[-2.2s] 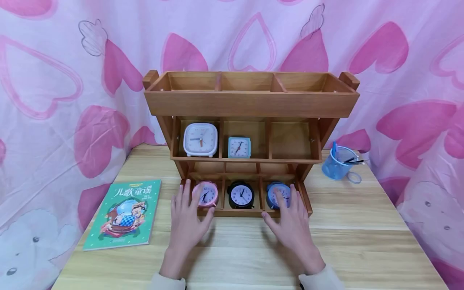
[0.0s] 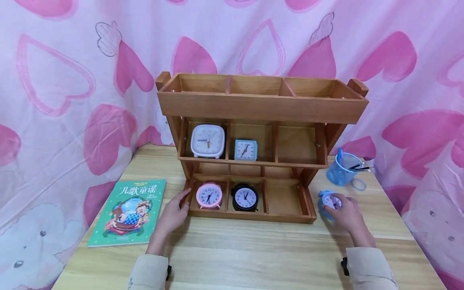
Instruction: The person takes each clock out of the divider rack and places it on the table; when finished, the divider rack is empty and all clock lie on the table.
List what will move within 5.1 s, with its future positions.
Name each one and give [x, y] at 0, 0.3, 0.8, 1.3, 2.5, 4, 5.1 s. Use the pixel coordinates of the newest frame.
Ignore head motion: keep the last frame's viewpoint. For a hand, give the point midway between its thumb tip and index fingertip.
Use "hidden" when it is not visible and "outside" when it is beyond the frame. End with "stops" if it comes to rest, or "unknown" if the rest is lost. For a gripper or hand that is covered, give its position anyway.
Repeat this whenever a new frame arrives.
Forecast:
round black alarm clock: [245, 197] [245, 197] [245, 197] [244, 196] [333, 199] [369, 213] [369, 213]
right hand: [332, 201] [326, 191] [249, 197] [238, 197] [332, 195] [323, 196] [202, 198]

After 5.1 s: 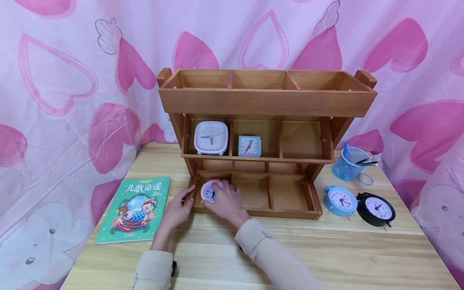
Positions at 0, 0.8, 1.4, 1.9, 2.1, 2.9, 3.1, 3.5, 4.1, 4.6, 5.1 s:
round pink alarm clock: [213, 192] [216, 184] [310, 204] [348, 234] [345, 234] [359, 238] stops
small square teal clock: [249, 146] [249, 146] [249, 146] [249, 146] [249, 146] [249, 146] [249, 146] [249, 145] [253, 144] [318, 169] [382, 224]
right hand: [207, 195] [211, 186] [307, 205] [348, 234] [347, 234] [274, 159] [255, 143] [251, 142] [258, 140] [329, 163] [390, 222]

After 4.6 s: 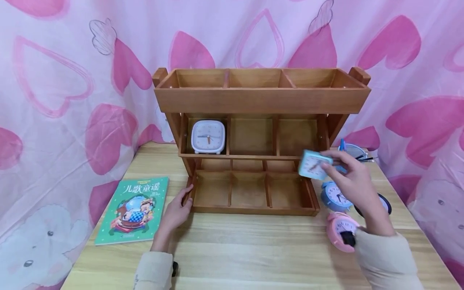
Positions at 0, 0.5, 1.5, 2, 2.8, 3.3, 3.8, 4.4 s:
small square teal clock: [315, 166] [379, 219] [378, 235] stops
right hand: [325, 160] [387, 217] [381, 214] [277, 153] [210, 132] [207, 132] [209, 128] unknown

